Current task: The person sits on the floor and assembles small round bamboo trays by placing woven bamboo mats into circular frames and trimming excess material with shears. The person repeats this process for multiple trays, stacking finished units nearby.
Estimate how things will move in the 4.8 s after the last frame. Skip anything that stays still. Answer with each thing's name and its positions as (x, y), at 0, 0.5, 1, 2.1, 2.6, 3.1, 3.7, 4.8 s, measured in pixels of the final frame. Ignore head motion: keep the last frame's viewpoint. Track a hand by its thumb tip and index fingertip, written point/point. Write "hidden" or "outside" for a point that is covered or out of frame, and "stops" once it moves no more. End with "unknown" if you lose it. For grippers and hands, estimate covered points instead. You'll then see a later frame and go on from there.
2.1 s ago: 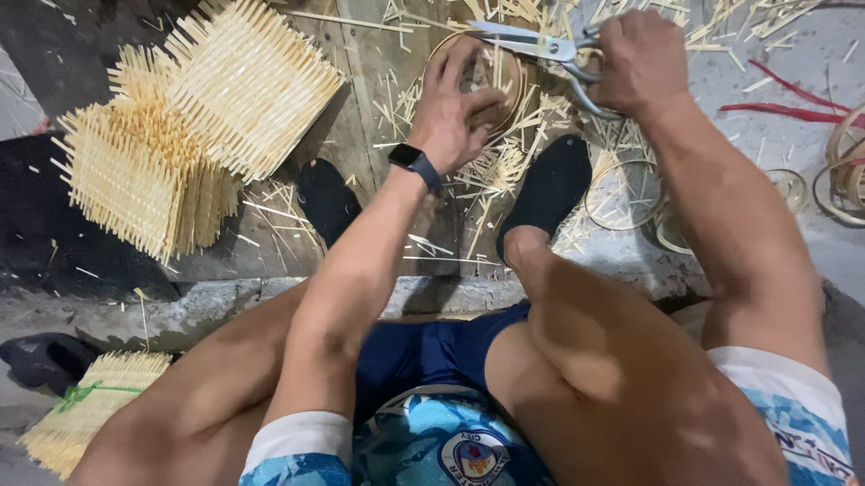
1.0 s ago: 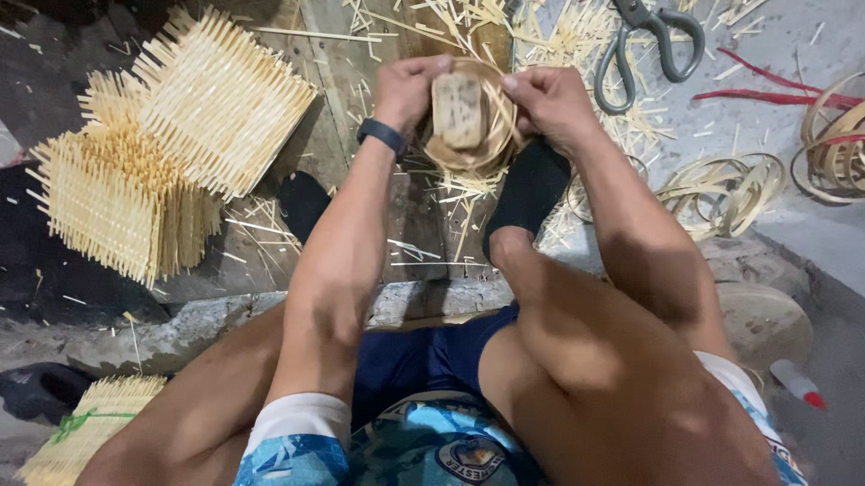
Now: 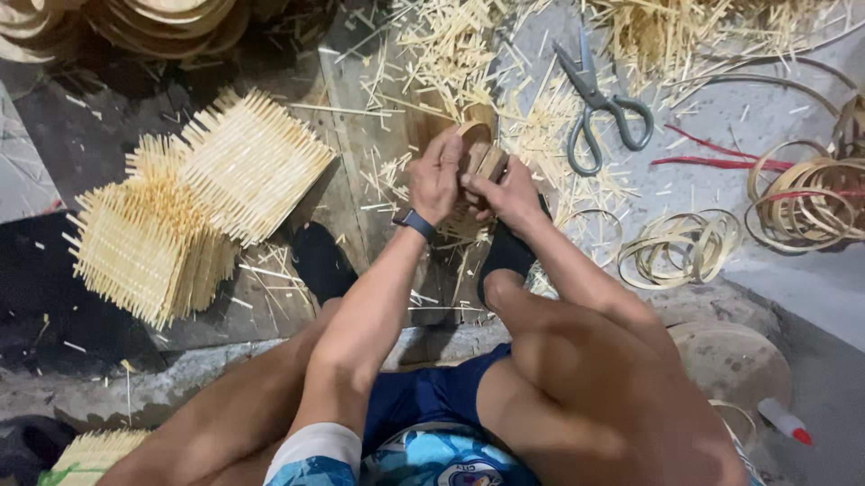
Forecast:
round bamboo tray: (469, 138) outside hidden hidden hidden hidden hidden hidden
wooden disc with block handle: (485, 167) (554, 156) (466, 154) hidden hidden hidden hidden hidden
square woven bamboo mat: (254, 165) (254, 165) (254, 165) (430, 152) (432, 154) (453, 165) stops
thin bamboo ring: (591, 239) (591, 239) (591, 239) (591, 239) (591, 239) (599, 236) (558, 146) (490, 197)
left hand: (455, 146)/(453, 135) outside (440, 137)/(432, 123) (447, 209)/(458, 180) (398, 167)/(387, 162) (364, 142)/(341, 130) (491, 124)/(510, 114) (445, 148)/(447, 172)
right hand: (469, 183)/(482, 169) (574, 161)/(551, 159) (500, 148)/(488, 153) (489, 154)/(487, 147) (474, 159)/(480, 146) (623, 214)/(637, 205) (614, 139)/(624, 148) (538, 154)/(525, 178)

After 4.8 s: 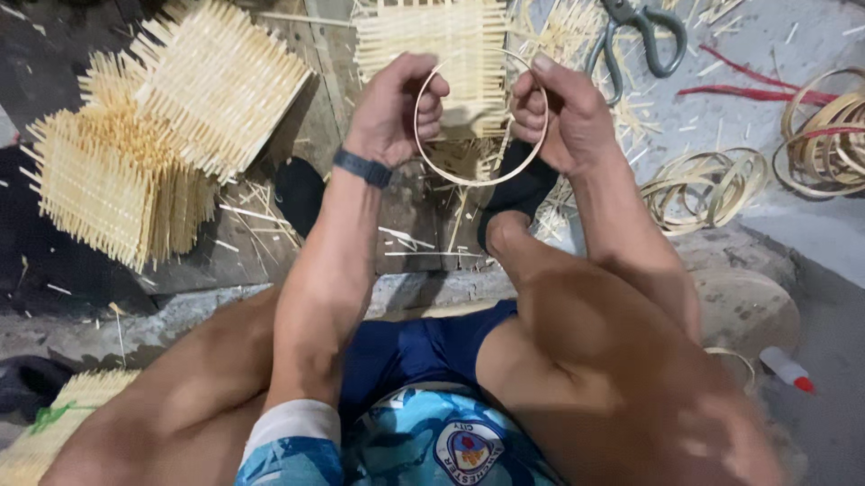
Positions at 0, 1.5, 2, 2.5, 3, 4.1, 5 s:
large metal shears: (626, 19) (626, 19) (626, 19) (626, 19) (626, 19) (626, 19) (623, 72)
wooden disc with block handle: hidden hidden hidden hidden hidden outside (482, 52)
thin bamboo ring: (481, 117) (444, 74) (449, 76) (454, 89) (467, 85) hidden hidden
left hand: (432, 57)/(434, 89) (399, 64)/(388, 60) (403, 68)/(392, 61) (411, 78)/(399, 73) (454, 23)/(445, 22) (454, 49)/(456, 30) (483, 95)/(485, 33)
right hand: (541, 66)/(525, 97) (494, 56)/(503, 49) (498, 58)/(504, 53) (500, 70)/(510, 61) (446, 128)/(447, 145) unknown

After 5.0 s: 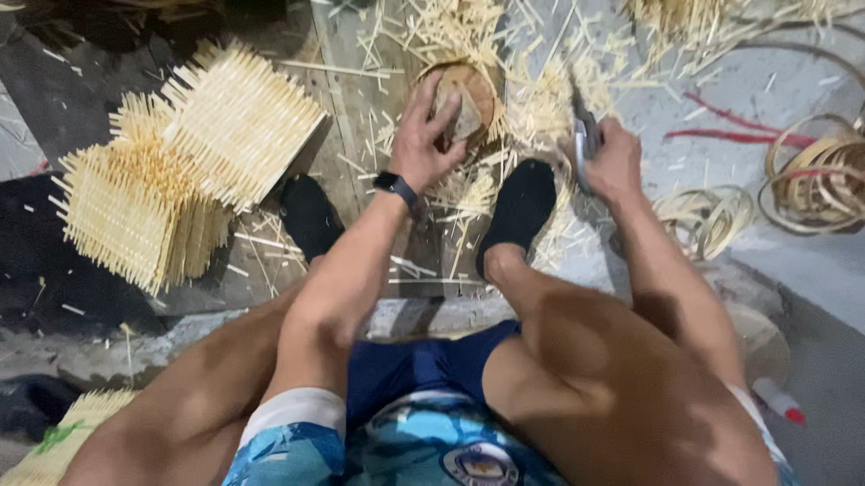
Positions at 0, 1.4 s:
large metal shears: (584, 131) (531, 89)
right hand: (562, 144)/(595, 136) (565, 115)/(584, 94)

